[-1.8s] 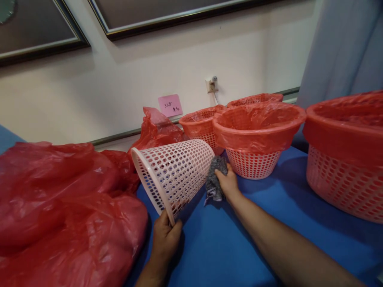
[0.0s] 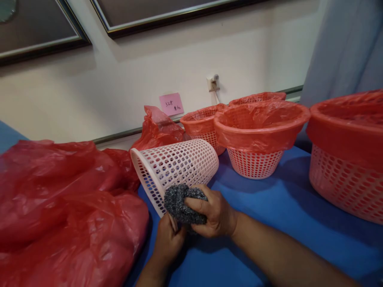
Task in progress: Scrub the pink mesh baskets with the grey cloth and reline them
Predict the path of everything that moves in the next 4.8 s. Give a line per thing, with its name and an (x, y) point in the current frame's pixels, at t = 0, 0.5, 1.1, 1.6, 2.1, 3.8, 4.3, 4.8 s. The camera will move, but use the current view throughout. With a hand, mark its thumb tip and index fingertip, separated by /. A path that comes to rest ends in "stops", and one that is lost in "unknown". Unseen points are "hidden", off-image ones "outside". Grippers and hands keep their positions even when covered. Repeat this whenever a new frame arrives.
grey cloth: (183, 204) (214, 173) (215, 170) (180, 210) (203, 178) (187, 202) (200, 181) (213, 173)
left hand: (188, 218)/(188, 212) (181, 216)/(186, 205) (186, 216)/(191, 205) unknown
right hand: (191, 226)/(179, 205) (213, 172)/(215, 160) (214, 171)/(216, 158) (192, 221)/(180, 204) (204, 187)/(204, 171) (195, 213)/(187, 192) (204, 188)/(201, 171) (214, 171)/(215, 161)

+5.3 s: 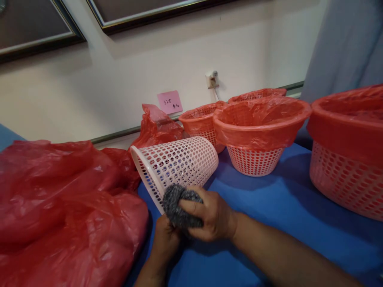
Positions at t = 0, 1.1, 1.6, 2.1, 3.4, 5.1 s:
grey cloth: (180, 206) (208, 174) (181, 204) (213, 168) (195, 188) (180, 189)
right hand: (188, 221)/(178, 199) (210, 173)/(212, 161) (189, 216)/(181, 194) (213, 169)/(215, 156) (202, 191)/(200, 172) (190, 213)/(171, 213)

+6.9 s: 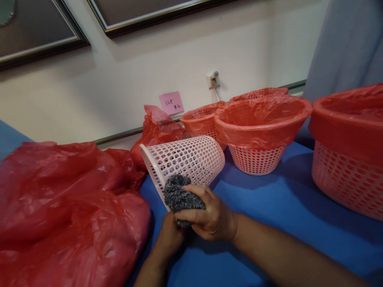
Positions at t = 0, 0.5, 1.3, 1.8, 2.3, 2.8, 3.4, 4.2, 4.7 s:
grey cloth: (181, 198) (222, 165) (220, 167) (182, 197) (193, 178) (219, 161) (197, 174) (239, 192) (223, 198)
right hand: (190, 223)/(174, 221) (220, 168)/(223, 154) (219, 170)/(218, 156) (197, 211)/(182, 203) (203, 197)/(191, 184) (218, 173)/(212, 156) (205, 193)/(194, 180) (237, 182)/(234, 170) (224, 199)/(214, 183)

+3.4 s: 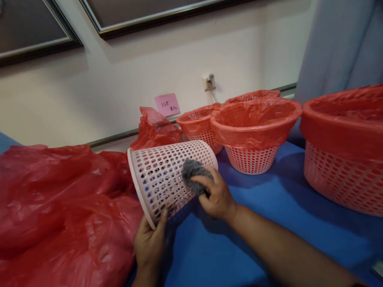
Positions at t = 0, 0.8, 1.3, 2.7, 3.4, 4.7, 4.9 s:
pale pink mesh basket without liner: (169, 175) (179, 174) (170, 170) (166, 165) stops
grey cloth: (195, 175) (236, 192) (221, 198) (208, 179) (214, 201) (206, 193) (205, 190)
left hand: (166, 208)/(163, 203) (133, 157)/(136, 163) (184, 162)/(183, 153) (196, 178)/(190, 161) (194, 180)/(188, 162) stops
right hand: (203, 194)/(192, 181) (234, 182)/(231, 170) (221, 199)/(212, 184) (212, 182)/(207, 167) (213, 195)/(207, 184) (206, 196)/(205, 183) (209, 199)/(207, 179)

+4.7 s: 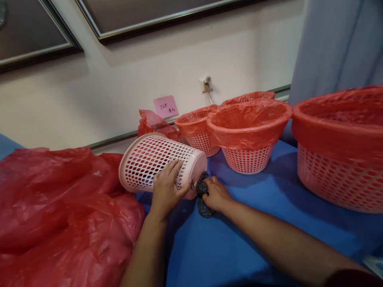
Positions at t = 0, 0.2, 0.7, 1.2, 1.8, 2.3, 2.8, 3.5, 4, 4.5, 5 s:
grey cloth: (203, 193) (203, 190) (206, 186) (206, 191) (207, 190) (204, 200) (198, 195) (207, 190) (207, 180) (208, 172) (202, 196)
right hand: (203, 196)/(202, 183) (206, 199)/(204, 179) (209, 186)/(205, 176) (207, 192)/(203, 184) (207, 186)/(203, 178) (205, 201)/(197, 196) (203, 199)/(194, 190) (208, 185)/(205, 176) (209, 177)/(207, 167) (209, 174)/(208, 161) (208, 200)/(196, 194)

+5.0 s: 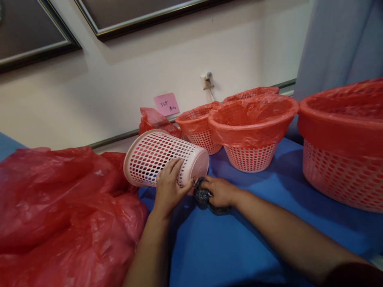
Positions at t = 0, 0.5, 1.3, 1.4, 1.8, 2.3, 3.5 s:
grey cloth: (203, 195) (213, 177) (208, 184) (209, 178) (197, 181) (206, 164) (208, 166)
right hand: (210, 199)/(198, 193) (213, 174)/(213, 163) (210, 180)/(207, 171) (210, 175)/(209, 166) (201, 192)/(194, 179) (207, 171)/(207, 155) (208, 165)/(210, 153)

